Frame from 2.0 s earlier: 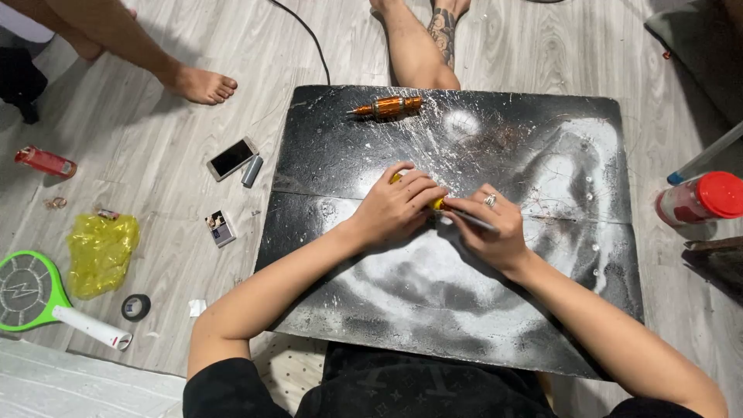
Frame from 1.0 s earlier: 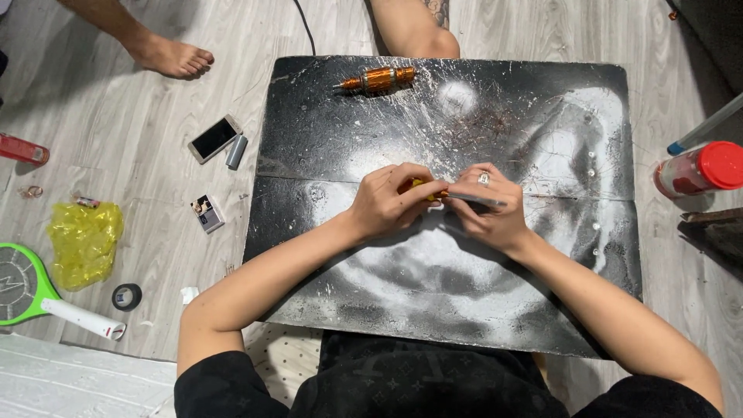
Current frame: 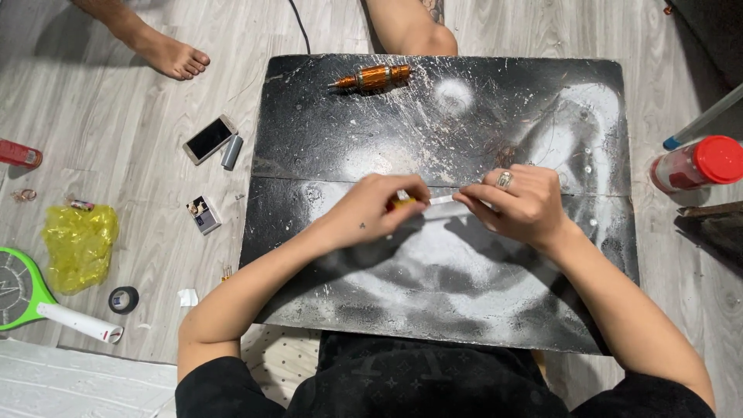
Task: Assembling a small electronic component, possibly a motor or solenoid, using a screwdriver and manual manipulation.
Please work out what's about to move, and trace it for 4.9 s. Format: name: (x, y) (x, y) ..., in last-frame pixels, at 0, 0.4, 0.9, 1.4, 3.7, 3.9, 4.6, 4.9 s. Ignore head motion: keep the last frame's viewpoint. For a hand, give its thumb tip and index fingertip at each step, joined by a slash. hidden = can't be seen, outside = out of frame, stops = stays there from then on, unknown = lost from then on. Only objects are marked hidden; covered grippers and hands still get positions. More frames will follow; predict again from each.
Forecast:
yellow and red handled screwdriver: (411, 204) (408, 188) (428, 244) (396, 236) (90, 147) (133, 181) (66, 166) (40, 161)
thin copper wire: (448, 197) (443, 194) (450, 197) (477, 173) hidden (645, 130) (500, 130) (554, 133)
left hand: (423, 205)/(426, 204) (426, 200)/(422, 174) (431, 248)/(446, 209) (399, 240)/(406, 238) (70, 131)/(103, 122) (114, 183)/(129, 164) unknown
right hand: (465, 191)/(470, 192) (453, 198)/(451, 200) (457, 187)/(476, 187) (483, 164)/(497, 164) (725, 134)/outside (652, 115)/(698, 66) (510, 132)/(511, 132) (568, 136)/(568, 130)

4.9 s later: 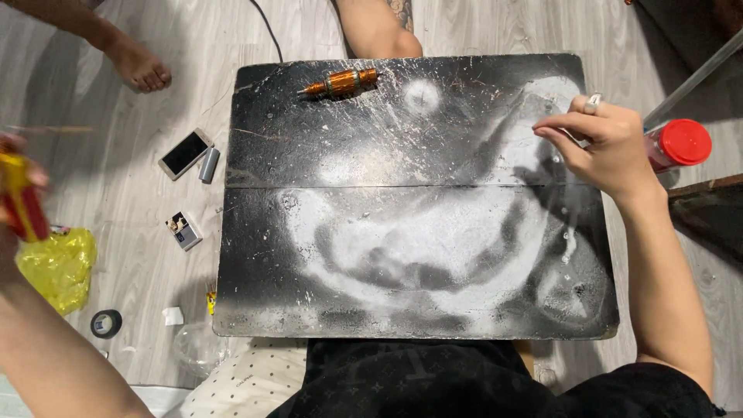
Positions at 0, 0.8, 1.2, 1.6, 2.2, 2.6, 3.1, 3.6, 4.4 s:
yellow and red handled screwdriver: (16, 180) (312, 215) (356, 209) (371, 179) (403, 236) (402, 252) (403, 248) (383, 198) (406, 247)
thin copper wire: (525, 128) (460, 176) (444, 185) (415, 234) (414, 228) (417, 223) (421, 203) (421, 209) (422, 214)
left hand: (15, 163)/(41, 150) (293, 237)/(329, 228) (366, 214)/(383, 214) (367, 181)/(380, 169) (404, 233)/(417, 230) (416, 266)/(422, 250) (412, 256)/(419, 221) (395, 207)/(392, 188) (412, 262)/(423, 211)
right hand: (541, 130)/(540, 125) (477, 202)/(466, 174) (459, 188)/(449, 187) (436, 240)/(421, 237) (426, 227)/(417, 225) (427, 215)/(418, 212) (432, 201)/(426, 200) (435, 216)/(428, 213) (430, 210)/(432, 211)

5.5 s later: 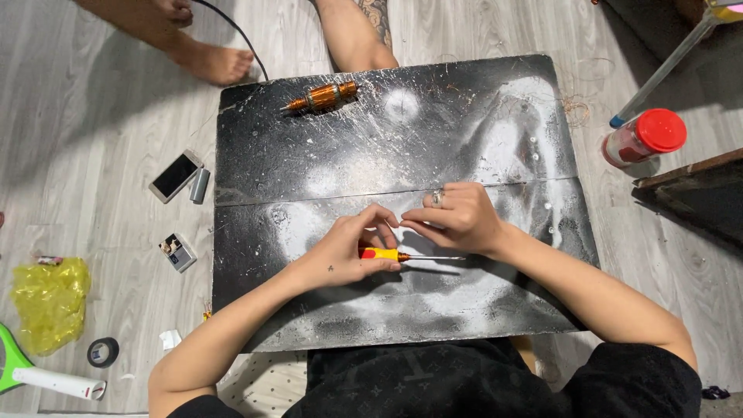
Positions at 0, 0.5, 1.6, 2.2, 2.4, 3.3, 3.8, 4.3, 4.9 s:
yellow and red handled screwdriver: (391, 255) (363, 216) (385, 251) (389, 236) (392, 254) (373, 224) (385, 262) (353, 192) (389, 250)
left hand: (397, 264)/(398, 225) (379, 221)/(380, 217) (391, 264)/(395, 248) (387, 239)/(391, 215) (392, 261)/(394, 213) (373, 224)/(378, 203) (391, 271)/(396, 257) (359, 196)/(364, 195) (389, 255)/(397, 233)

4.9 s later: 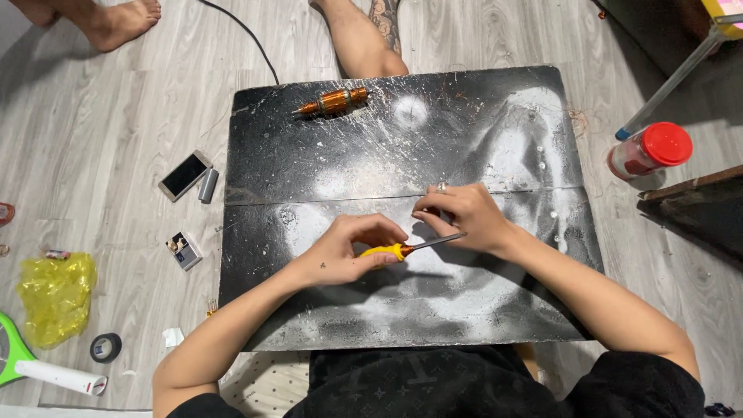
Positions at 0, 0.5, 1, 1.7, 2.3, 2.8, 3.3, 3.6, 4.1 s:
yellow and red handled screwdriver: (397, 251) (399, 262) (380, 214) (398, 256) (388, 239) (381, 225) (375, 216) (370, 216) (368, 210)
thin copper wire: (411, 221) (408, 237) (402, 222) (406, 242) (404, 239) (404, 221) (405, 213) stops
left hand: (397, 256)/(405, 235) (402, 267)/(406, 248) (384, 213)/(388, 206) (398, 260)/(407, 229) (394, 243)/(399, 237) (388, 234)/(390, 223) (375, 221)/(378, 212) (373, 221)/(374, 203) (372, 214)/(374, 205)
right hand: (420, 214)/(418, 213) (414, 224)/(419, 226) (414, 228)/(415, 227) (415, 236)/(414, 238) (413, 234)/(417, 233) (416, 219)/(419, 221) (419, 214)/(419, 210) (423, 212)/(424, 210) (425, 216)/(426, 210)

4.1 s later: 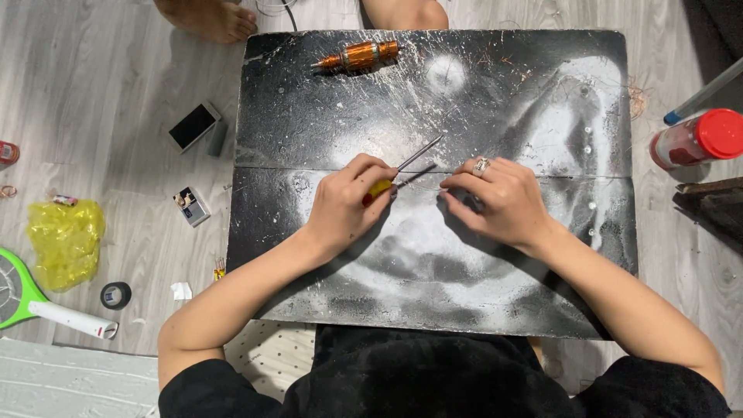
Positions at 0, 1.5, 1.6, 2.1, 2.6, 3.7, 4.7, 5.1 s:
yellow and red handled screwdriver: (385, 181) (394, 179) (394, 179) (397, 179) (397, 182) (383, 187) (386, 185) (401, 202)
thin copper wire: (430, 188) (429, 187) (429, 188) (424, 184) (432, 192) (416, 201) (431, 196) (423, 210)
left hand: (389, 186)/(392, 176) (396, 186)/(406, 183) (398, 186)/(407, 184) (405, 187)/(406, 188) (402, 188)/(404, 189) (396, 193)/(396, 187) (403, 189)/(407, 186) (410, 206)/(415, 207)
right hand: (446, 191)/(449, 185) (448, 194)/(442, 179) (449, 193)/(440, 179) (451, 187)/(434, 177) (448, 200)/(451, 189) (441, 213)/(438, 211) (448, 201)/(450, 195) (432, 218)/(419, 204)

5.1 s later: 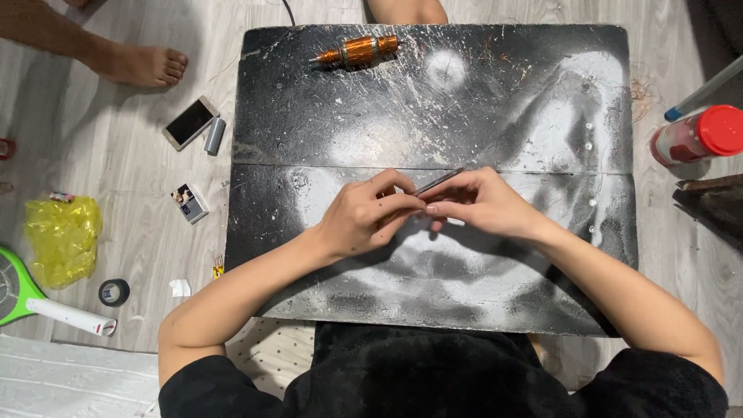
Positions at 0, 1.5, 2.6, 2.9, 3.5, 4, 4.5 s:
yellow and red handled screwdriver: (403, 200) (399, 198) (401, 195) (398, 194) (393, 193) (387, 186) (387, 190)
thin copper wire: (425, 208) (429, 205) (429, 203) (427, 204) (423, 201) stops
left hand: (412, 204)/(417, 205) (404, 199)/(423, 191) (422, 204)/(424, 199) (419, 204)/(421, 199) (413, 200)/(412, 197) (407, 189)/(407, 186) (415, 196)/(402, 194)
right hand: (433, 217)/(421, 202) (435, 218)/(436, 207) (437, 208)/(435, 207) (434, 211)/(432, 209) (431, 206)/(431, 203) (426, 217)/(416, 210) (420, 217)/(421, 213)

